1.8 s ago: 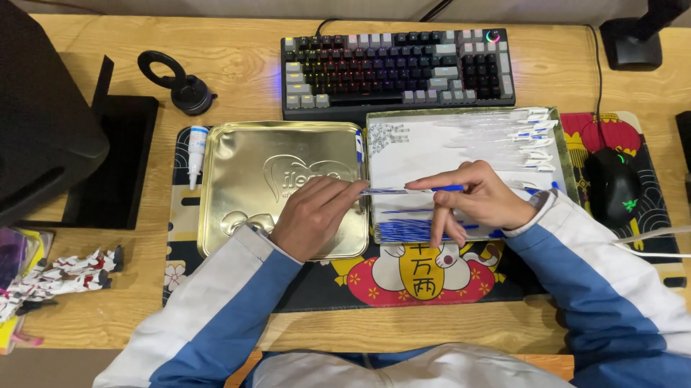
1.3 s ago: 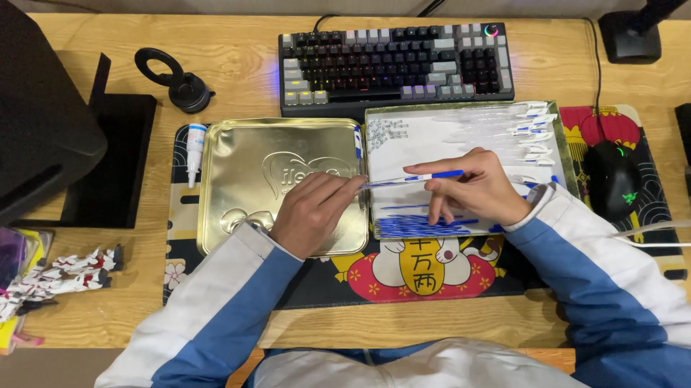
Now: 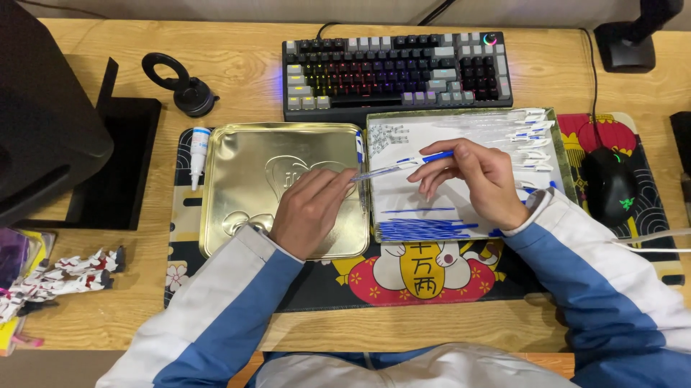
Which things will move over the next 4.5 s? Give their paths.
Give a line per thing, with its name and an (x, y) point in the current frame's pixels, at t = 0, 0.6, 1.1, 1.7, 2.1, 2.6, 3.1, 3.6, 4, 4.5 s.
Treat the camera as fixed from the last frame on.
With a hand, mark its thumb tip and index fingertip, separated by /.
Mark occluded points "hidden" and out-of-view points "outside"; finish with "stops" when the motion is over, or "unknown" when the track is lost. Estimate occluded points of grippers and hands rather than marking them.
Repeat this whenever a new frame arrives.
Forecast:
blue and white click pen with clear barrel: (399, 166) (401, 176) (395, 165) (398, 162) (398, 165) (402, 184) (405, 188) (399, 179) (405, 174) (453, 154)
left hand: (350, 186)/(357, 174) (350, 189)/(359, 177) (346, 180)/(353, 169) (348, 180)/(355, 168) (347, 178)/(354, 168) (359, 191)/(367, 181) (363, 197)/(371, 183) (358, 189)/(363, 164) (358, 188)/(360, 160) (354, 185)/(357, 162)
right hand: (463, 144)/(424, 151) (447, 166)/(406, 156) (458, 150)/(424, 155) (463, 142)/(436, 153) (452, 145)/(434, 166) (433, 179)/(397, 175) (425, 201)/(399, 180) (418, 186)/(403, 170) (430, 176)/(425, 162) (451, 153)/(457, 142)

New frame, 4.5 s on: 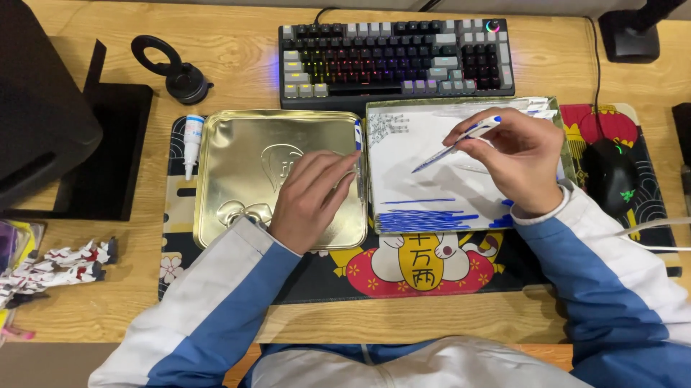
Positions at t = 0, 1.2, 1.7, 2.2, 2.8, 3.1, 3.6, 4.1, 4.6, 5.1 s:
blue and white click pen with clear barrel: (456, 147) (409, 191) (380, 192) (383, 201) (388, 221) (372, 225) (368, 187) (365, 184) (359, 188) (360, 185)
left hand: (353, 178)/(356, 154) (379, 212)/(396, 186) (378, 220)/(382, 179) (373, 222)/(389, 193) (369, 209)/(397, 200) (375, 209)/(398, 187) (367, 200)/(383, 179) (366, 199)/(375, 173) (361, 197)/(369, 164) (359, 195)/(368, 160)
right hand: (453, 145)/(460, 134) (410, 177)/(405, 174) (423, 169)/(414, 176) (413, 167)/(401, 159) (423, 179)/(411, 181) (407, 182)/(396, 183) (416, 174)/(418, 186) (370, 225)/(385, 231) (363, 232)/(380, 235) (357, 229)/(369, 228)

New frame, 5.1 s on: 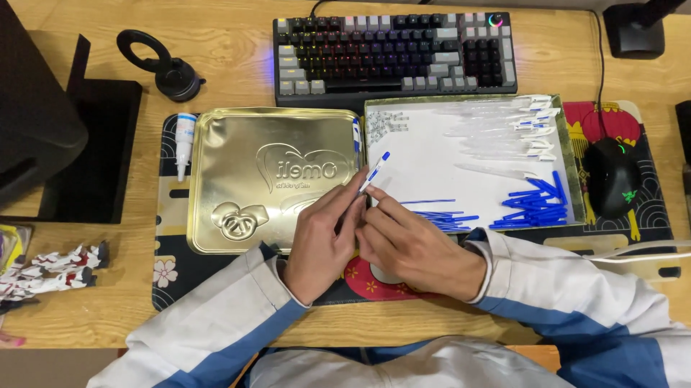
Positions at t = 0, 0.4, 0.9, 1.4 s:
left hand: (360, 201)/(370, 164) (356, 200)/(366, 170) (354, 202)/(371, 174) (349, 192)/(364, 178)
right hand: (358, 236)/(370, 234) (364, 218)/(375, 227) (364, 207)/(373, 223) (363, 225)/(380, 239)

